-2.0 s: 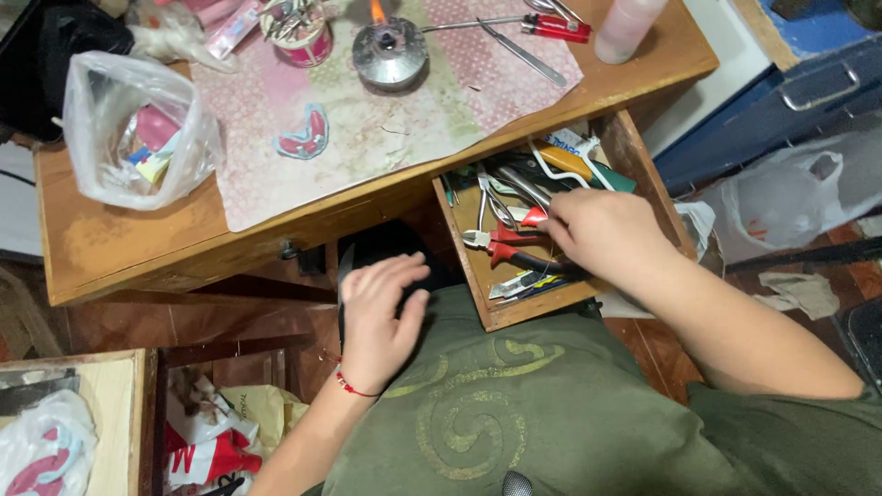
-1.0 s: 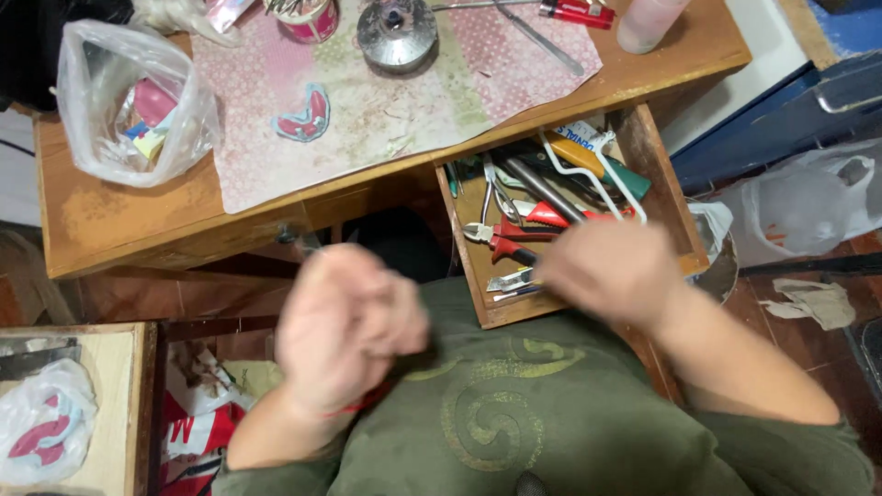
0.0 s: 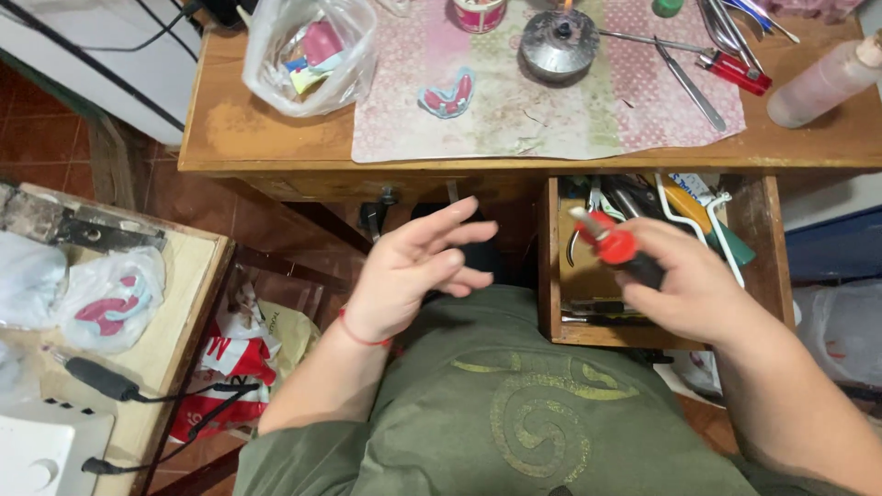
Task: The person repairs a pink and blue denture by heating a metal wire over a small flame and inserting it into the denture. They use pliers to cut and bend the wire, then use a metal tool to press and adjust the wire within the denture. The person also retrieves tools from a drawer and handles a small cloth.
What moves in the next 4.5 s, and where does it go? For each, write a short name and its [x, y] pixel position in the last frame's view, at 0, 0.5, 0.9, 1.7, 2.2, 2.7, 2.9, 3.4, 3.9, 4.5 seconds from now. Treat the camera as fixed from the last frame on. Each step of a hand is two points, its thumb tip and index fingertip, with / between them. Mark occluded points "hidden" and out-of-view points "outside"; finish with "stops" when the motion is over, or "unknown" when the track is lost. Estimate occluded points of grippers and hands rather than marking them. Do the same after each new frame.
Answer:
red and black handled wire cutters: [617, 248] [567, 250] [563, 253] [560, 254] [560, 255] [542, 276] [547, 288] [834, 269] [783, 255] [651, 258]
left hand: [461, 260]/[468, 204] [502, 268]/[520, 213] [502, 273]/[527, 220] [500, 273]/[526, 221] [499, 274]/[528, 224] [519, 271]/[525, 282] [525, 278]/[530, 288] [698, 407]/[664, 413] [703, 325]/[704, 324] [601, 305]/[591, 304]
right hand: [628, 285]/[606, 255] [604, 282]/[545, 246] [590, 280]/[564, 272] [589, 281]/[564, 277] [585, 279]/[565, 269] [543, 284]/[553, 247] [554, 291]/[561, 260] [799, 285]/[833, 255] [761, 276]/[780, 247] [657, 302]/[670, 240]

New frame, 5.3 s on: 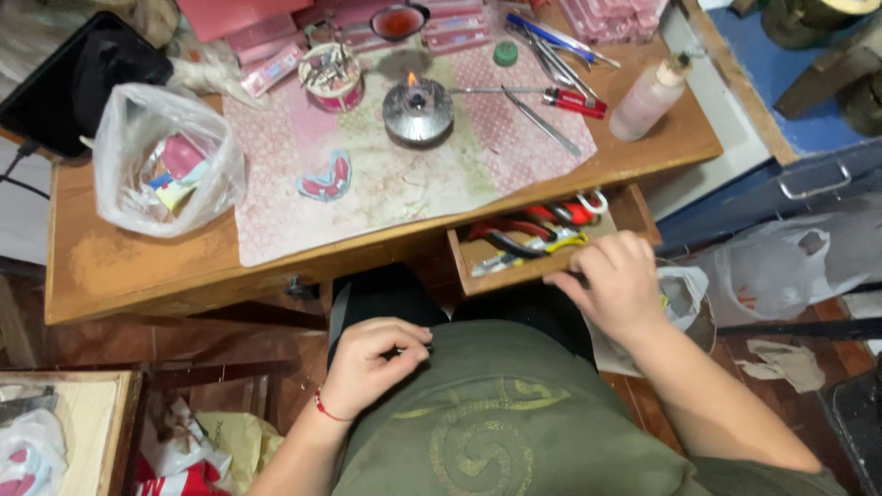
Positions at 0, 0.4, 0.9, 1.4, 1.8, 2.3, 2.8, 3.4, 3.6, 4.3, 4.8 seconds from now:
wooden tool drawer: [551, 241] [457, 144] stops
thin metal wire: hidden hidden hidden hidden hidden [394, 236] [393, 208] [399, 197] [386, 204] [406, 228] [409, 235]
steel bending pliers: [554, 62] [554, 62] [554, 62] [534, 59] [579, 2] [453, 209] [476, 157] [472, 181] [445, 225] [454, 239] [454, 245]
left hand: [426, 349]/[421, 357] [399, 319]/[391, 327] [368, 284]/[359, 290] [371, 287]/[358, 293] [363, 276]/[358, 283] [382, 234]/[373, 225] [357, 221]/[356, 210] [385, 204]/[375, 201] [373, 210]/[360, 206] [389, 227]/[377, 222] [397, 231]/[387, 228]
right hand: [547, 278]/[582, 269] [556, 59]/[548, 55] [561, 63]/[555, 56] [527, 71]/[554, 70] [547, 13]/[548, 32] [412, 246]/[406, 232] [423, 197]/[421, 198] [415, 208]/[415, 196] [412, 230]/[395, 228] [412, 230]/[410, 244] [404, 232]/[415, 249]

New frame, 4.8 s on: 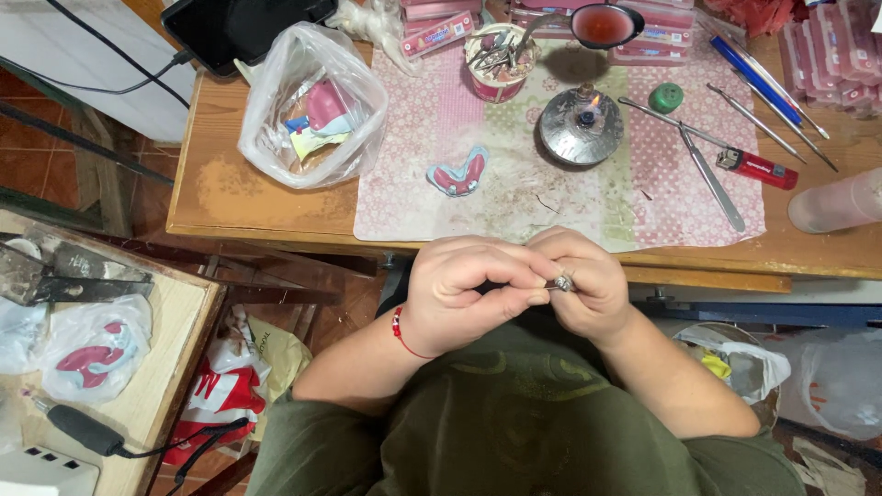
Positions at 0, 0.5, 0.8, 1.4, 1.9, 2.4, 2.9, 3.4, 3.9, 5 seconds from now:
thin metal wire: [550, 287] [558, 287] [568, 269] [566, 284] hidden hidden hidden [404, 191] hidden hidden
steel bending pliers: [565, 282] [564, 286] [564, 280] [563, 298] [605, 227] [608, 203] [608, 190] [606, 201] [629, 202] [629, 202]
pink and blue denture: [456, 175] [456, 175] [456, 175] [456, 175] [456, 175] [456, 175] [456, 175] [456, 175] [456, 175] [506, 180]
plastic squeeze-bottle torch: [838, 203] [838, 203] [838, 203] [838, 203] [838, 203] [838, 203] [838, 203] [817, 205] [797, 208] [547, 226]
left hand: [551, 291]/[542, 286] [555, 293]/[549, 289] [555, 290]/[554, 284] [555, 301]/[556, 297] [459, 223]/[465, 222] [448, 183]/[451, 171] [445, 170]/[444, 162] [394, 198]/[399, 181] [470, 211]/[412, 149] [510, 195]/[465, 150]
right hand: [537, 273]/[540, 290] [543, 271]/[543, 282] [545, 268]/[544, 272] [541, 279]/[549, 294] [611, 235]/[606, 229] [625, 219]/[633, 218] [624, 218]/[636, 216] [648, 215]/[665, 210] [797, 204]/[816, 177] [529, 257]/[555, 200]

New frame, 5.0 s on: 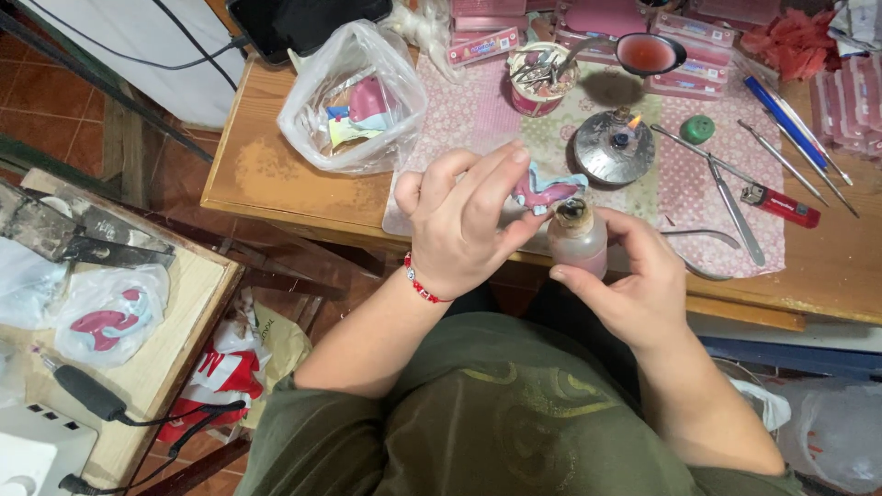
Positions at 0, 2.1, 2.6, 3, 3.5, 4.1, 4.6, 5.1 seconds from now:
pink and blue denture: [549, 192] [499, 199] [499, 199] [499, 199] [499, 203] [499, 213] [512, 207] [517, 201]
left hand: [551, 206]/[515, 159] [471, 225]/[449, 201] [465, 236]/[462, 242] [496, 204]/[491, 217] [493, 193]/[490, 185] [502, 219]/[497, 207] [502, 217]/[494, 209] [502, 196]/[489, 212]

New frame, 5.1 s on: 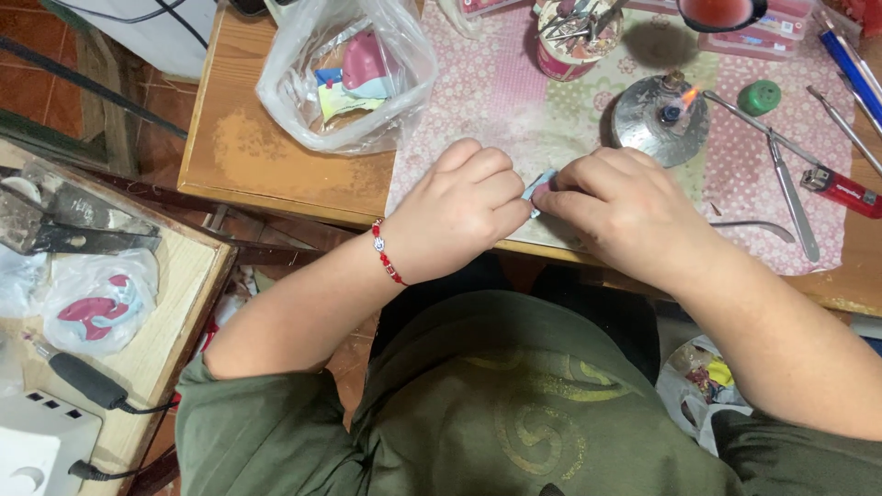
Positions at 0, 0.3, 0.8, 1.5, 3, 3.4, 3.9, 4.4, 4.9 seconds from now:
pink and blue denture: [537, 192] [540, 188] [541, 186] [539, 198] [584, 190] stops
pink cup of metal bits with attached wax ladle: [576, 36] [576, 36] [576, 36] [576, 36] [574, 57] [569, 60] [558, 59] stops
round metal spirit lamp: [660, 120] [660, 120] [660, 120] [660, 120] [659, 95] [660, 85] stops
slim metal wax carving tool: outside outside outside outside outside outside outside outside [857, 93]
left hand: [524, 195]/[508, 213] [534, 196]/[508, 212] [534, 193]/[506, 210] [525, 216]/[522, 197] [582, 114]/outside [603, 136]/outside [529, 249]/[526, 144] [548, 210]/[565, 130] [557, 214]/[573, 133]
right hand: [554, 205]/[544, 195] [548, 210]/[553, 201] [548, 198]/[556, 207] [613, 175]/[598, 163] [650, 139]/[688, 153] [665, 159]/[683, 159] [853, 217]/[827, 194] outside [877, 146]/[868, 117]

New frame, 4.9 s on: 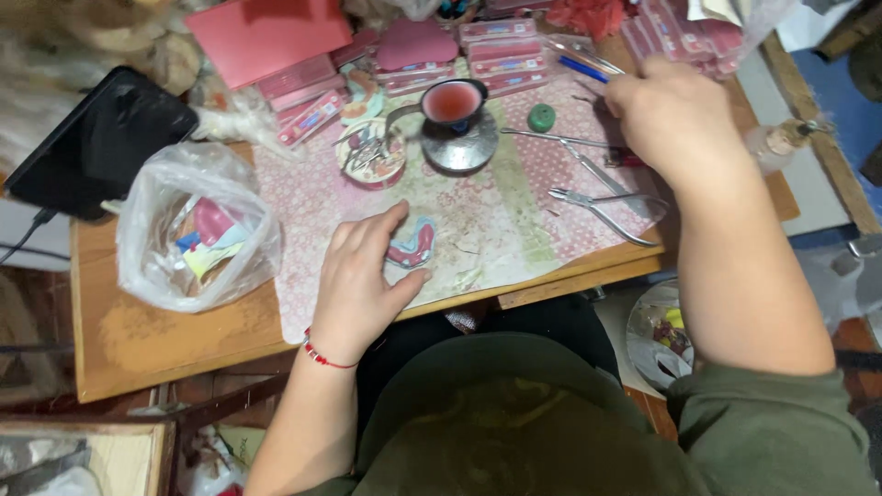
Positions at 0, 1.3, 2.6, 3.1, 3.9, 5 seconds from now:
slim metal wax carving tool: [595, 94] [540, 162] [538, 163] [537, 162] [505, 274] [520, 257]
right hand: [634, 120]/[619, 103] [523, 149]/[512, 142] [523, 150]/[509, 145] [522, 150]/[510, 144] [486, 272]/[469, 267] [501, 245]/[487, 248]

